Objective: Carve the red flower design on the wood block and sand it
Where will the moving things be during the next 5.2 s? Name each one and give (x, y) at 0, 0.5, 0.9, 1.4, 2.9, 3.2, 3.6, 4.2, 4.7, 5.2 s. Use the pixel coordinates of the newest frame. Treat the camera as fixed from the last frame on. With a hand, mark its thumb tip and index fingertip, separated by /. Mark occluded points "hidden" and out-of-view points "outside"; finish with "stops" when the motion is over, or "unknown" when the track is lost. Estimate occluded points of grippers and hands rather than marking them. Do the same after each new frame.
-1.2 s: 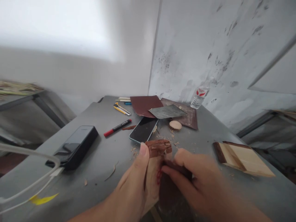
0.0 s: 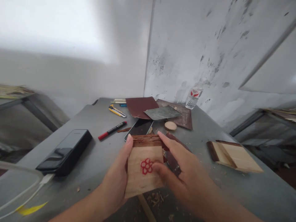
wood block with red flower design: (146, 165) (146, 166) (153, 171) (161, 139) (150, 141) (147, 141) (146, 144) (148, 144) (149, 144) (156, 153)
left hand: (139, 133)/(161, 139) (138, 135)/(161, 142) (141, 139)/(166, 146) unknown
right hand: (156, 164)/(159, 134) (150, 180)/(159, 135) (163, 156)/(159, 134) (168, 140)/(161, 136) (171, 142)/(166, 128) (163, 153)/(159, 138) (161, 156)/(158, 141) (155, 165)/(157, 145) (155, 163)/(157, 149) (156, 171)/(165, 124)

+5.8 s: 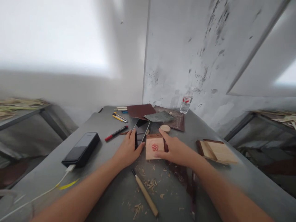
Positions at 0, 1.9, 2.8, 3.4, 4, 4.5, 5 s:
wood block with red flower design: (155, 147) (153, 151) (155, 149) (148, 141) (141, 142) (139, 143) (131, 137)
wooden-handled carving knife: (145, 193) (145, 193) (145, 193) (145, 193) (145, 193) (145, 193) (139, 185)
left hand: (142, 142)/(141, 132) (145, 134)/(142, 127) (144, 144)/(145, 138) (148, 143)/(147, 132) (134, 134)/(145, 132) (134, 130)/(142, 129) (119, 123)/(138, 127)
right hand: (157, 152)/(159, 132) (155, 158)/(156, 155) (157, 158)/(155, 140) (151, 155)/(152, 124) (146, 157)/(150, 125) (146, 157)/(149, 127) (144, 190)/(146, 186)

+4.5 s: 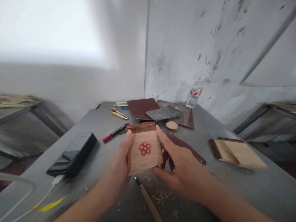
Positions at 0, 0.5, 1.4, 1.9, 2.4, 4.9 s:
wood block with red flower design: (144, 148) (134, 141) (122, 136) (125, 138) (127, 141) (132, 144)
wooden-handled carving knife: (148, 200) (146, 195) (162, 148) (158, 149) (159, 150) (151, 168)
left hand: (138, 131)/(148, 129) (116, 123)/(143, 127) (101, 122)/(125, 115) unknown
right hand: (154, 166)/(157, 126) (154, 210)/(156, 205) (156, 150)/(157, 157) (156, 150)/(155, 165) (153, 152)/(155, 171) (148, 171)/(155, 189)

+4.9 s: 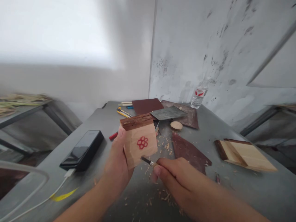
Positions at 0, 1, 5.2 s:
wood block with red flower design: (141, 141) (148, 146) (162, 187)
wooden-handled carving knife: (156, 166) (157, 172) (175, 133)
small round wood slice: (176, 125) (176, 125) (166, 142)
left hand: (131, 122)/(145, 119) (142, 121)/(161, 123) unknown
right hand: (156, 168)/(162, 186) (152, 177)/(162, 188) (171, 131)/(170, 149)

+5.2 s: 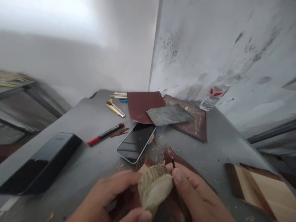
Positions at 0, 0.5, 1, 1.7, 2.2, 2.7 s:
wood block with red flower design: (149, 170) (149, 170) (149, 170) (148, 191) (152, 197) (151, 197)
wooden-handled carving knife: (175, 169) (170, 174) (165, 179) (178, 163) (167, 176) (156, 189)
small round wood slice: (156, 187) (152, 186) (148, 184) (166, 133) stops

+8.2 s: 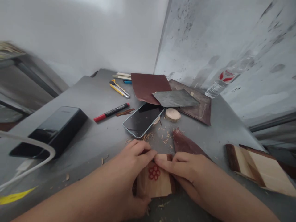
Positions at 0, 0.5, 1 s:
left hand: (146, 195)/(158, 172) (145, 187)/(152, 162) (148, 188)/(154, 163)
right hand: (172, 170)/(156, 170) (181, 176)/(162, 177) (181, 169)/(162, 170)

